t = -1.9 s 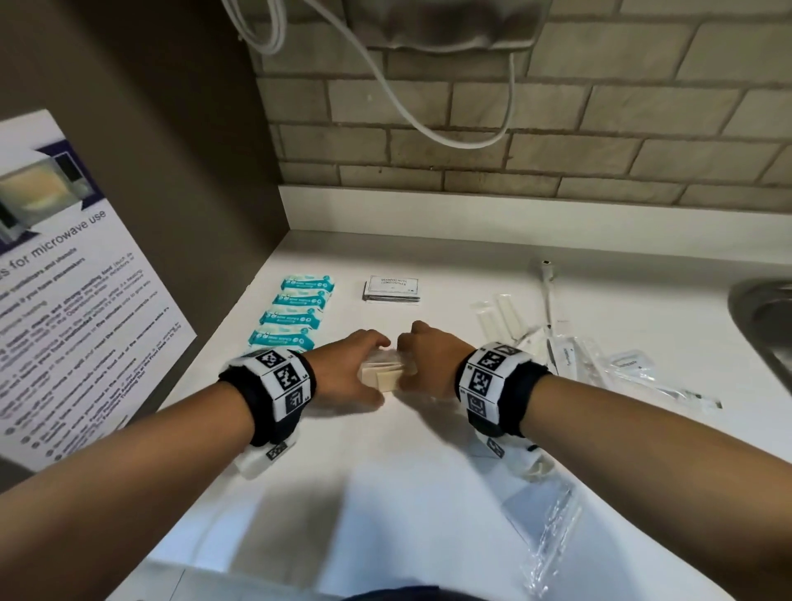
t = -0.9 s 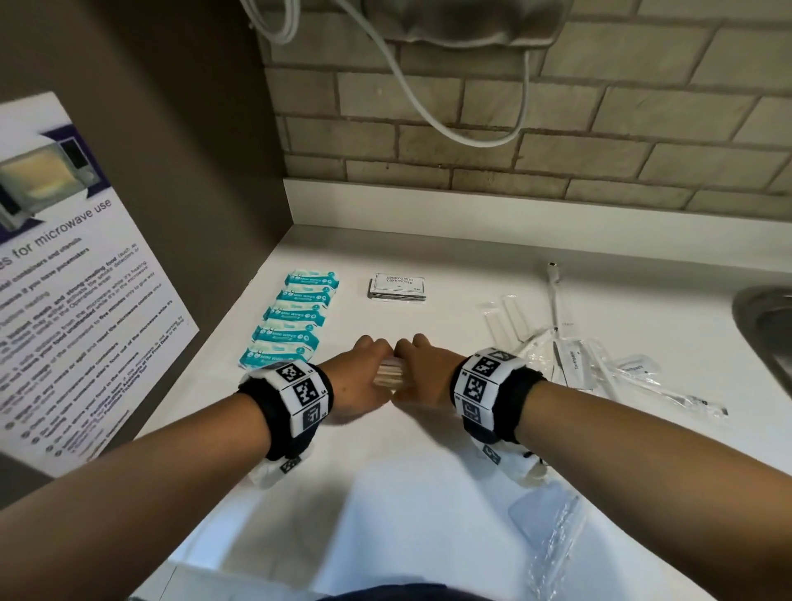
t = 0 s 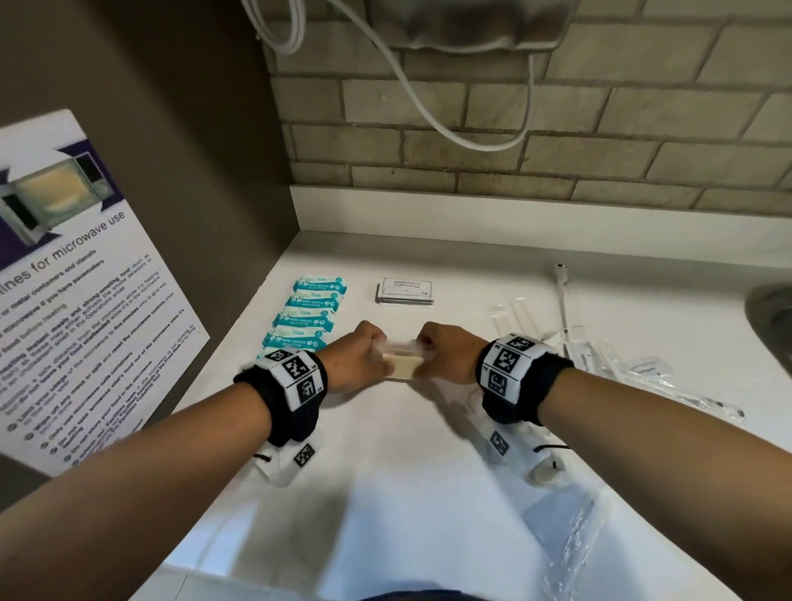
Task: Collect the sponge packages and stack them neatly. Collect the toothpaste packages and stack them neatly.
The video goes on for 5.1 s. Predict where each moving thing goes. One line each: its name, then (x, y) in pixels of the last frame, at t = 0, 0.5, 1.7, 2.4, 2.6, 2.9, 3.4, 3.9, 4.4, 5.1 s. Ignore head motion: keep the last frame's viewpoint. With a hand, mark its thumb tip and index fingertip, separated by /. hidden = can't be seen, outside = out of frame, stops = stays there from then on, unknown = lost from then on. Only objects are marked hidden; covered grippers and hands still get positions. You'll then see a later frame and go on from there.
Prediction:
stack of wrapped yellow sponges: (401, 363) (402, 322) (400, 318) (401, 320) (401, 322) (395, 323) (398, 321) (397, 323) (399, 322) (404, 324)
white toothpaste sachet: hidden (524, 455) (524, 455) (524, 455) (524, 455) (524, 455) (524, 455) (524, 455) (526, 449) (530, 440)
left hand: (392, 366)/(383, 341) (399, 320)/(374, 307) (395, 311)/(380, 310) (391, 340)/(392, 301) (386, 343)/(395, 303) (387, 346)/(393, 311) (383, 339)/(392, 308) (388, 340)/(393, 309) (387, 344)/(390, 303) (541, 453)/(542, 419)
right hand: (415, 374)/(419, 348) (419, 335)/(428, 325) (410, 324)/(421, 328) (411, 337)/(422, 317) (418, 341)/(427, 301) (414, 340)/(405, 309) (408, 346)/(413, 321) (410, 344)/(412, 323) (412, 347)/(413, 307) (622, 386)/(629, 380)

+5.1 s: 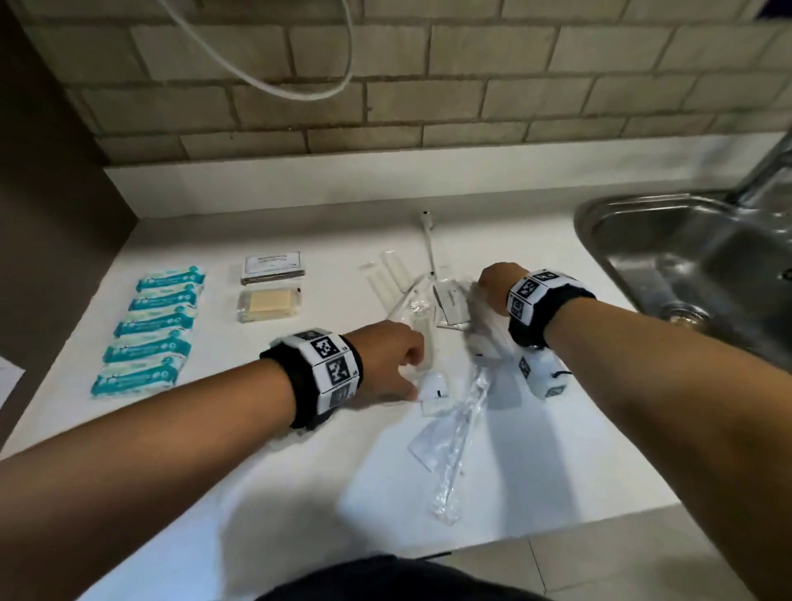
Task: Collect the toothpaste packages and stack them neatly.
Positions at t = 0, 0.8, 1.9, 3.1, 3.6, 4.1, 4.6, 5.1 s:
white toothpaste sachet: hidden (506, 262) (459, 266) (424, 237) (426, 256) (430, 266) (425, 262) (427, 279)
white toothpaste sachet: (415, 382) (450, 284) (434, 276) (407, 238) (408, 256) (412, 265) (410, 262) (413, 281)
white toothpaste sachet: (450, 302) (450, 302) (450, 302) (450, 302) (450, 302) (456, 316) (462, 330) (457, 328)
left hand: (419, 391)/(418, 360) (466, 279)/(450, 271) (437, 261)/(447, 257) (390, 241)/(408, 218) (393, 260)/(415, 237) (395, 269)/(415, 246) (395, 266)/(415, 244) (399, 283)/(416, 260)
right hand: (494, 313)/(500, 305) (508, 257)/(503, 253) (455, 258)/(449, 249) (462, 302)/(462, 289) (459, 339)/(452, 308) (454, 336)/(459, 315) (478, 329)/(445, 321) (462, 335)/(468, 324)

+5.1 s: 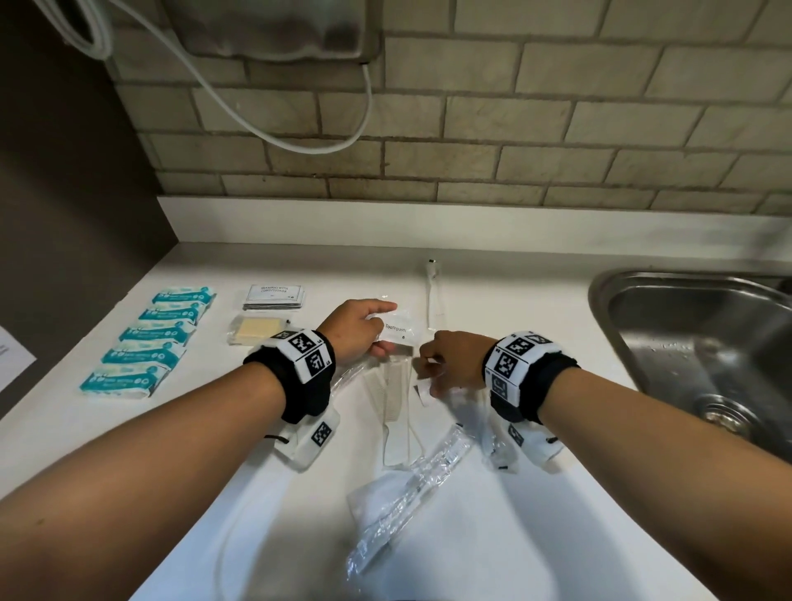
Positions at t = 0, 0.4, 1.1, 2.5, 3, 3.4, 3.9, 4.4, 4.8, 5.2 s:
white toothpaste sachet: (396, 327) (386, 345) (365, 335) (347, 357) (349, 360) (330, 371) (282, 349) (235, 346) (207, 361) (216, 403)
white toothpaste sachet: (395, 327) (383, 347) (362, 336) (347, 357) (349, 360) (330, 371) (282, 349) (235, 349) (207, 361) (216, 403)
white toothpaste sachet: (427, 382) (415, 340) (378, 329) (333, 372) (334, 375) (315, 382) (246, 358) (172, 350) (142, 369) (157, 410)
white toothpaste sachet: (377, 501) (377, 501) (377, 501) (360, 466) (359, 461) (356, 410) (289, 343) (239, 338) (209, 361) (218, 403)
left hand: (375, 328)/(398, 307) (376, 340)/(408, 340) (353, 326)/(379, 316) (317, 356)/(340, 326) (321, 358)/(346, 332) (310, 373)/(337, 350) (283, 349)/(307, 326) (224, 317)/(253, 315) (205, 377)/(217, 345) (198, 400)/(216, 395)
right hand: (433, 390)/(437, 379) (404, 331)/(408, 317) (387, 346)/(382, 310) (372, 484)/(364, 461) (372, 471)/(360, 458) (357, 411)/(339, 409) (286, 355)/(292, 338) (263, 340)/(242, 299) (228, 389)/(231, 345) (244, 415)/(240, 390)

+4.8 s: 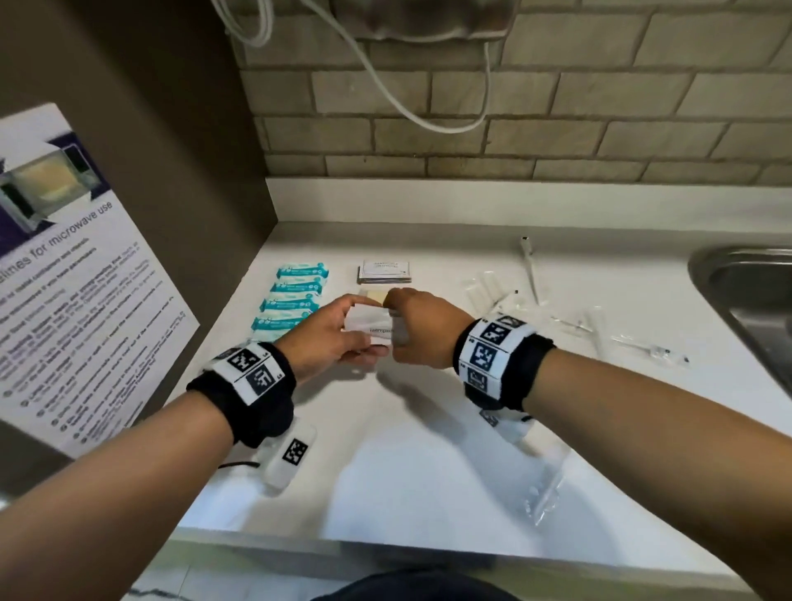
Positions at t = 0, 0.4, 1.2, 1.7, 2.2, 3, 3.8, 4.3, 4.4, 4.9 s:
white toothpaste sachet: (371, 326) (369, 364) (379, 378) (378, 366) (376, 372) (375, 338) stops
white toothpaste sachet: (371, 326) (369, 364) (378, 378) (376, 375) (375, 372) (374, 337) stops
white toothpaste sachet: (371, 326) (369, 364) (378, 378) (376, 375) (375, 372) (374, 337) stops
white toothpaste sachet: (371, 326) (369, 364) (379, 378) (378, 375) (376, 372) (375, 338) stops
left hand: (371, 340)/(381, 311) (359, 361)/(369, 357) (355, 378)/(364, 362) (360, 377)/(373, 353) (359, 370)/(362, 366) (360, 337)/(350, 324) (363, 331)/(344, 314) (370, 340)/(361, 318) stops
right hand: (393, 351)/(386, 313) (393, 376)/(384, 354) (390, 379)/(385, 377) (382, 379)/(375, 362) (393, 380)/(387, 367) (392, 353)/(397, 332) (394, 343)/(395, 336) (384, 351)/(391, 333) stops

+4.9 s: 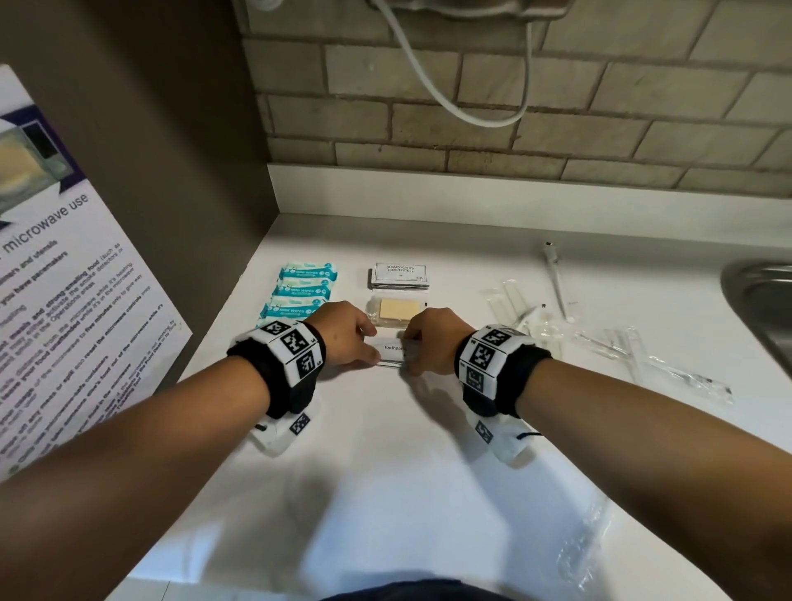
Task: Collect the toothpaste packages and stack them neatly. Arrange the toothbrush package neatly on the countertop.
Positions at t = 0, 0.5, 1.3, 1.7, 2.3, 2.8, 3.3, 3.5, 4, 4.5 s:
toothbrush in clear wrapper: hidden hidden (571, 309) (565, 319) (627, 290) (628, 288) (681, 290) (701, 325) (786, 371) (786, 371)
toothbrush in clear wrapper: (557, 280) (557, 280) (557, 280) (557, 280) (557, 280) (557, 280) (557, 280) (570, 296) (605, 282) (677, 311)
toothbrush in clear wrapper: (656, 363) (656, 363) (656, 363) (656, 363) (656, 363) (656, 363) (656, 363) (656, 363) (656, 363) (686, 327)
toothbrush in clear wrapper: hidden hidden (639, 438) (639, 438) (639, 438) (639, 438) (639, 438) (639, 438) (653, 438) (721, 331)
white comb in clear wrapper: (562, 371) (562, 371) (562, 371) (562, 371) (562, 371) (575, 371) (673, 348) stops
white comb in clear wrapper: (635, 354) (613, 361) (579, 372) (523, 342) (531, 332) (527, 359) (522, 387) stops
left hand: (379, 358)/(373, 330) (399, 330)/(387, 309) (521, 304)/(506, 319) (502, 307)/(495, 313) (531, 274)/(517, 279) (527, 281)/(511, 284) (566, 290)/(536, 262) (580, 322)/(554, 293) (651, 349)/(631, 327) (670, 353)/(643, 342)
right hand: (403, 370)/(409, 347) (446, 335)/(455, 317) (568, 318)/(569, 320) (519, 331)/(546, 326) (566, 357)/(583, 365) (503, 357)/(518, 342) (581, 315)/(560, 295) (611, 345)/(582, 324) (671, 401)/(690, 386) (751, 314)/(751, 292)

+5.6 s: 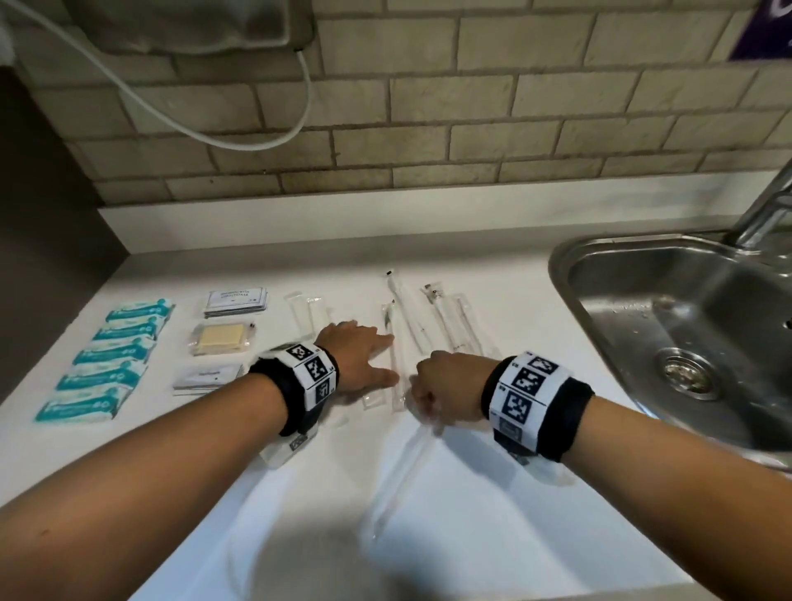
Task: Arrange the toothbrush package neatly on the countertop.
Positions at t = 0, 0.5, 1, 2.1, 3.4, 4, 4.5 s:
toothbrush in clear wrapper: (443, 320) (439, 322) (435, 323) (473, 345) (432, 310) stops
toothbrush in clear wrapper: (470, 325) hidden hidden (504, 362) (465, 308) stops
toothbrush in clear wrapper: (408, 465) (402, 346) (433, 353) stops
white comb in clear wrapper: (339, 336) (339, 336) (339, 336) (339, 336) (339, 336) (325, 342) (301, 349)
left hand: (401, 375)/(391, 335) (394, 369)/(387, 314) (414, 374)/(407, 329) (493, 385)/(464, 367) (357, 338)/(363, 327) (315, 374)/(314, 353) (329, 376)/(325, 371)
right hand: (436, 415)/(434, 421) (414, 307)/(388, 316) (426, 345)/(417, 323) (507, 341)/(499, 331) (446, 323)/(425, 307) (353, 376)/(351, 359) (353, 372)/(350, 348)

